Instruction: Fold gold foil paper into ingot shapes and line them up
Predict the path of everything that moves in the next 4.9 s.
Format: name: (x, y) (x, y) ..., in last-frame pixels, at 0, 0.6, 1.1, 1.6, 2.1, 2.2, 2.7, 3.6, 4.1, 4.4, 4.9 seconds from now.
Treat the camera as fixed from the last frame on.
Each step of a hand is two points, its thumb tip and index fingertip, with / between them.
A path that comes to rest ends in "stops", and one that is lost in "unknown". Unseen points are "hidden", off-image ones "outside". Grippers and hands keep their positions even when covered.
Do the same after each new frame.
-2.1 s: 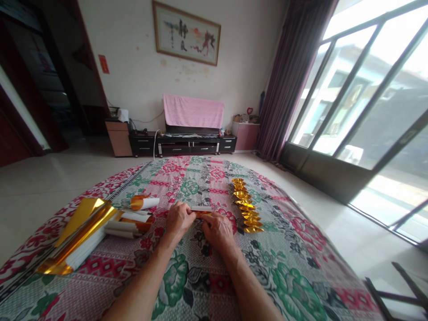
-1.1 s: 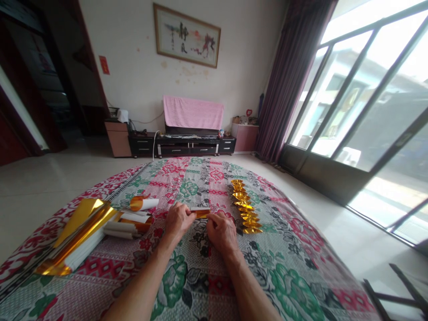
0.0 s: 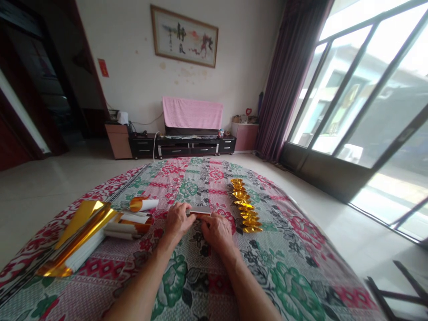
small gold foil paper sheet: (201, 213) (201, 214) (200, 214) (201, 214) (204, 214) (204, 212) (205, 211) (204, 205) (199, 211) (199, 218) (199, 220)
left hand: (192, 213)/(190, 209) (192, 213)/(192, 210) (185, 215)/(192, 212) (189, 215)/(193, 214) (192, 215)/(198, 214) (192, 214)/(198, 212) (192, 213)/(200, 212) (187, 207)/(190, 197) (194, 204)/(193, 196) (195, 210)/(198, 201) (195, 210)/(200, 202)
right hand: (206, 222)/(202, 223) (212, 220)/(209, 223) (212, 220)/(208, 223) (218, 214)/(214, 215) (217, 208)/(216, 204) (217, 206)/(216, 204) (216, 208)/(213, 205) (211, 209)/(212, 199) (208, 215)/(207, 202) (204, 217)/(201, 206) (206, 218)/(204, 208)

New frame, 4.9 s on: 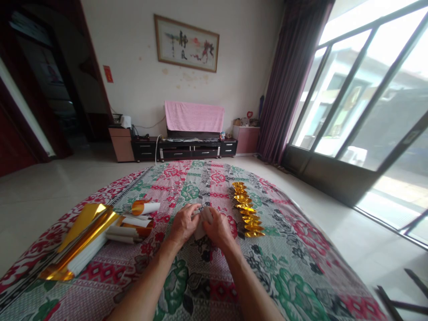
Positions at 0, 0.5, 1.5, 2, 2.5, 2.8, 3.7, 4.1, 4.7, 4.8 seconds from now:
small gold foil paper sheet: (201, 224) (205, 219) (208, 217) (207, 215) (205, 216) (205, 217) (206, 220) (205, 221) (202, 222) (201, 223)
left hand: (196, 213)/(201, 205) (200, 220)/(205, 221) (205, 223)/(209, 224) (205, 222)/(207, 214) (201, 222)/(206, 210) (199, 222)/(207, 215) (205, 223)/(209, 223) (205, 224)/(208, 222) (186, 228)/(201, 223) (186, 228)/(201, 223)
right hand: (207, 222)/(205, 211) (209, 220)/(208, 212) (214, 215)/(214, 205) (211, 215)/(206, 214) (208, 220)/(204, 220) (208, 220)/(204, 220) (209, 220)/(204, 220) (209, 221)/(203, 222) stops

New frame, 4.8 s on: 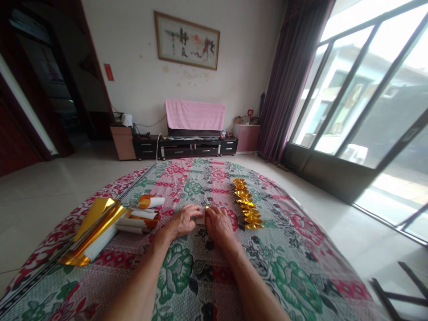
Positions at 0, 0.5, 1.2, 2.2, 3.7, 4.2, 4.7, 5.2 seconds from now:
left hand: (190, 221)/(204, 217) (194, 217)/(203, 218) (196, 215)/(205, 212) (198, 221)/(207, 222) (203, 216)/(207, 215) stops
right hand: (208, 214)/(204, 215) (207, 216)/(204, 215) (206, 224)/(206, 218) (208, 218)/(204, 218) stops

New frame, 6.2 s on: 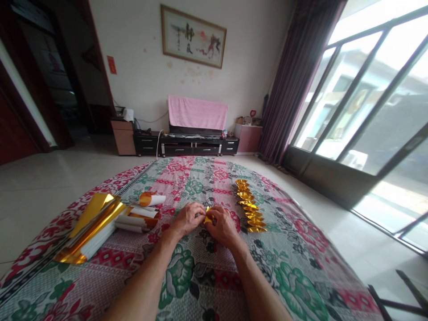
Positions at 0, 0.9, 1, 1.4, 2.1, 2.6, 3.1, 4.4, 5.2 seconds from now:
left hand: (204, 216)/(207, 217) (204, 216)/(206, 218) (204, 216)/(206, 217) (203, 216)/(205, 217) (200, 214)/(203, 214) (193, 213)/(202, 213) (200, 221)/(205, 219) (200, 222)/(204, 219) (197, 217)/(202, 218)

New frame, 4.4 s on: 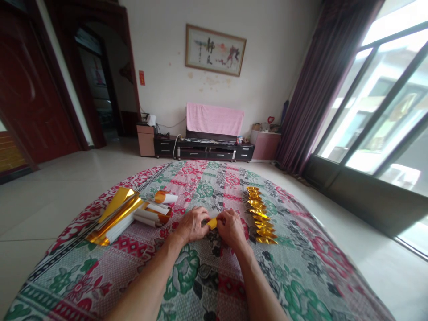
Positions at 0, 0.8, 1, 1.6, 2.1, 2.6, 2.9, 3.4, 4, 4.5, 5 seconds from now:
right hand: (221, 220)/(218, 220) (215, 227)/(209, 226) (214, 232)/(208, 228) (211, 229)/(206, 229) (211, 226)/(208, 228) (214, 227)/(207, 224) (213, 225)/(208, 224) (212, 225)/(206, 225) (211, 227)/(206, 227) (214, 223)/(211, 228) (215, 222)/(213, 226)

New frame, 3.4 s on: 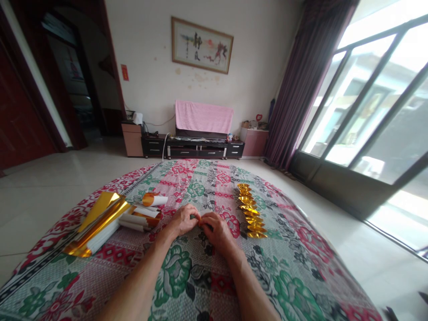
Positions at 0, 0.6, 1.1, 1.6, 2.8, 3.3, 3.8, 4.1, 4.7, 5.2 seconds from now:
right hand: (204, 225)/(198, 225) (203, 226)/(198, 226) (206, 222)/(203, 227) (207, 221)/(205, 225) (208, 220)/(206, 224) (208, 220)/(206, 224) (207, 221)/(206, 223) (207, 221)/(205, 222) stops

